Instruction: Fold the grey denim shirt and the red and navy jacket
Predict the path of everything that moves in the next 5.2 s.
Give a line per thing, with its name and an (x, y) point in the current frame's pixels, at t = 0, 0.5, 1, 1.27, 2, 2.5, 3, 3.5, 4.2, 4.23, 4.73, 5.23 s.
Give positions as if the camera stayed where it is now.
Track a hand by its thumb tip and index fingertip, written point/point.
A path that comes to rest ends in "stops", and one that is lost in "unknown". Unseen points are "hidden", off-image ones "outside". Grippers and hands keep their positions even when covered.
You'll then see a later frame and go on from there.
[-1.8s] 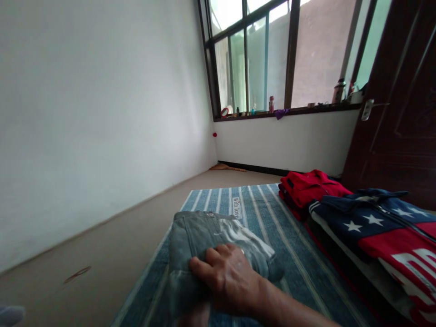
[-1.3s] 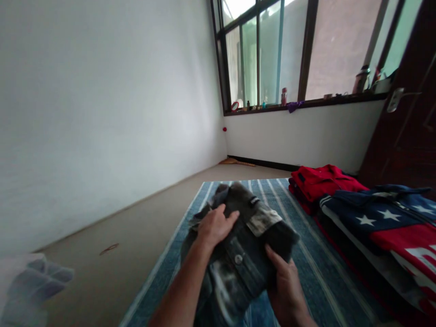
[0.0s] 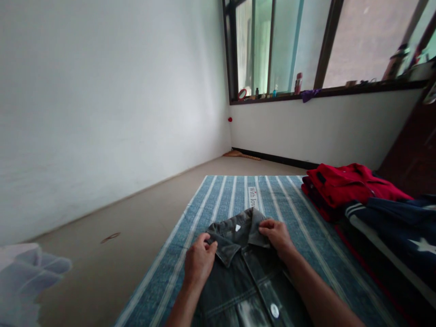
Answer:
grey denim shirt: (251, 282) (251, 266) (248, 270) (255, 275) (255, 280) (256, 282) (257, 283) (258, 287) (258, 298) (257, 298) (262, 295) (255, 277)
left hand: (212, 243)/(211, 239) (255, 226)/(256, 228) (220, 226)/(229, 227) (206, 236)/(219, 234) (209, 233)/(215, 235) (210, 235)/(217, 238) (213, 242)/(220, 242) (214, 238)/(220, 240) (202, 268)/(195, 268) (203, 271)/(196, 273) (218, 284)/(211, 287) (217, 271)/(211, 263)
right hand: (258, 227)/(259, 228) (266, 230)/(263, 219) (252, 238)/(242, 233) (236, 251)/(233, 250) (240, 263)/(242, 262) (240, 262)/(242, 261) (241, 263)/(241, 261) (240, 262)/(241, 259) (265, 234)/(264, 233) (270, 232)/(269, 231) (286, 243)/(295, 255) (281, 235)/(284, 240)

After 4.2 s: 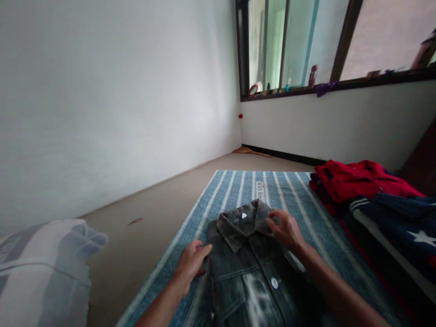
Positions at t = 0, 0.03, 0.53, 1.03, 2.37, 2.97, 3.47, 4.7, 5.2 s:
grey denim shirt: (259, 271) (259, 271) (264, 270) (258, 254) outside outside outside outside outside
left hand: (213, 242)/(207, 244) (214, 244)/(208, 247) (226, 255)/(220, 258) (225, 245)/(220, 239) outside outside outside outside (348, 301)/(333, 291)
right hand: (268, 220)/(268, 220) (273, 219)/(273, 219) (288, 230)/(296, 241) (283, 222)/(286, 227) outside outside outside outside outside

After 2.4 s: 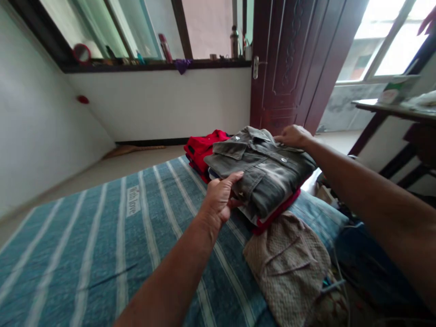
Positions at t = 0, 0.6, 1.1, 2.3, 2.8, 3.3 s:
grey denim shirt: (262, 167) (261, 179) (258, 181) (255, 182) (258, 180) (258, 180)
left hand: (243, 175)/(243, 177) (256, 185)/(251, 185) (268, 197)/(257, 188) (253, 229)/(247, 221) (212, 270)/(207, 269) (205, 285)/(208, 279)
right hand: (273, 140)/(280, 143) (255, 148)/(260, 143) (256, 149)/(261, 143) (260, 153)/(262, 149) (259, 154)/(262, 149) (186, 297)/(182, 299)

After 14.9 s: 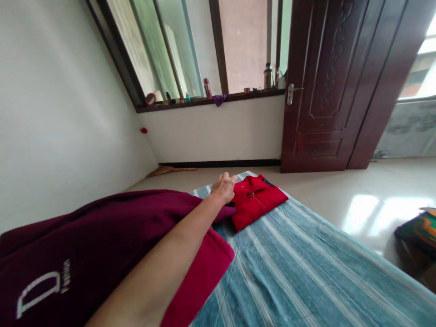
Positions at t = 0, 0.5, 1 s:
red zip jacket with navy patches: (255, 197) (236, 170) (68, 275)
left hand: (230, 193)/(232, 187) (205, 152)/(207, 146) unknown

